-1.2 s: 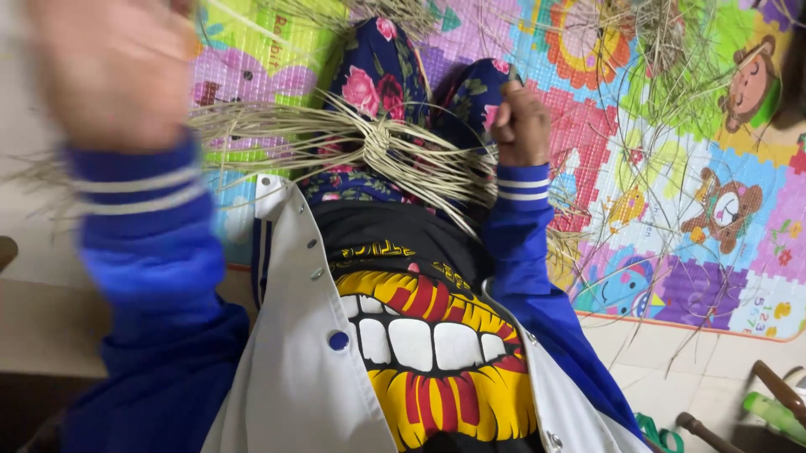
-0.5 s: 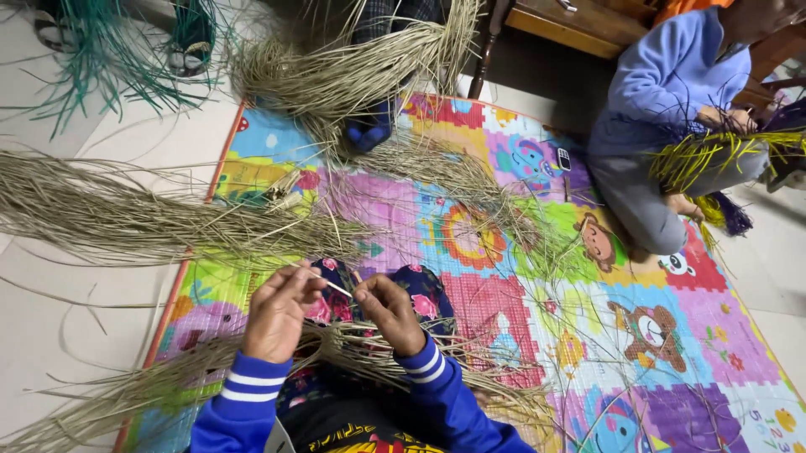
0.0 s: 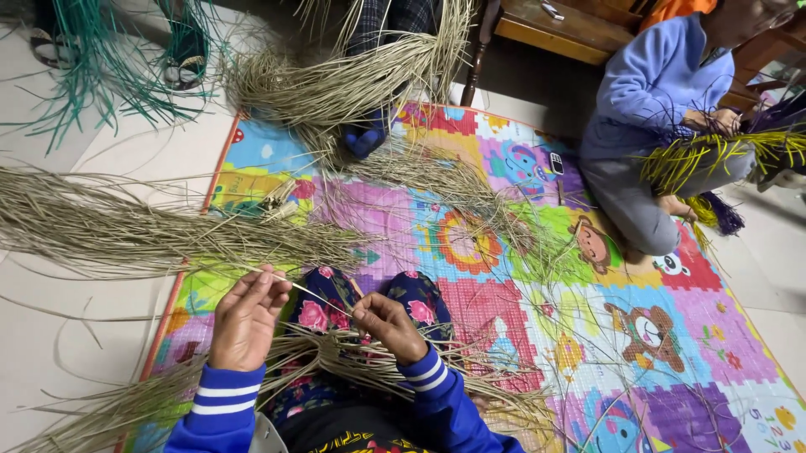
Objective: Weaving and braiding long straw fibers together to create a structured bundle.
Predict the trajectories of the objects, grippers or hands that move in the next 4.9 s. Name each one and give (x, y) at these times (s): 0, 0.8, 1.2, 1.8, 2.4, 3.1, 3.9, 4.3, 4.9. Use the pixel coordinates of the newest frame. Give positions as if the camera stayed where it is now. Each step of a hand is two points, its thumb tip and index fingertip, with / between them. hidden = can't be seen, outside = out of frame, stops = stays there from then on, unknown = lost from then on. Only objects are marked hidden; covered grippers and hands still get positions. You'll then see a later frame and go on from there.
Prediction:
single straw strand: (306, 291) (266, 284) (266, 285) (300, 298) (347, 295) (351, 299) (347, 333) hidden hidden
partly woven straw bundle: (330, 350) (330, 350) (330, 350) (330, 350) (330, 350) (330, 350) (322, 357) (320, 359) (315, 361)
left hand: (263, 278)/(266, 269) (207, 278)/(205, 271) (197, 279)/(196, 272) (77, 326)/(94, 319) (201, 277)/(213, 286) (351, 305)/(348, 311) (140, 382)/(140, 366) (307, 361)/(304, 354) (308, 359)/(303, 354)
right hand: (352, 310)/(352, 316) (366, 298)/(362, 301) (368, 303)/(363, 306) (455, 289)/(456, 290) (525, 288)/(528, 292) (357, 305)/(352, 288) (337, 341)/(340, 339) (335, 349)/(337, 346) (326, 356)/(328, 355)

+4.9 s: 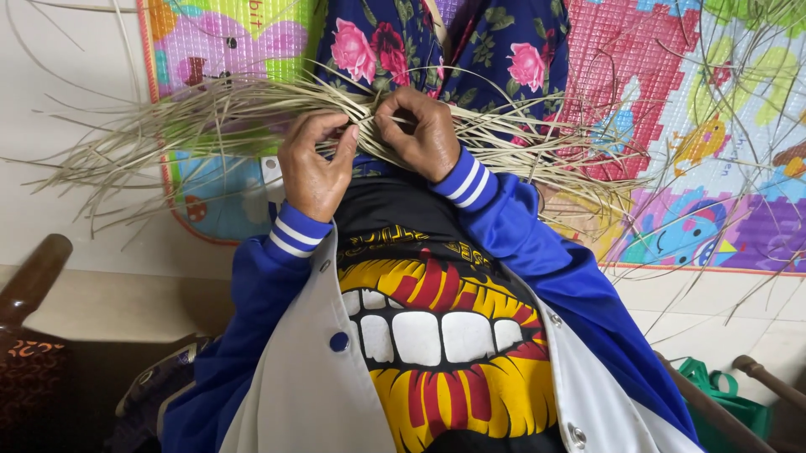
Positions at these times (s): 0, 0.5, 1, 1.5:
single straw strand: hidden hidden (518, 55) (399, 79)
partly woven straw bundle: (364, 122) (363, 126) (362, 133) (344, 129)
left hand: (353, 126)/(346, 119) (357, 137)/(352, 133) (345, 146)/(339, 144) (349, 150)/(344, 147)
right hand: (378, 121)/(382, 122) (374, 126)/(377, 127) (405, 82)/(395, 74) (348, 144)/(340, 134)

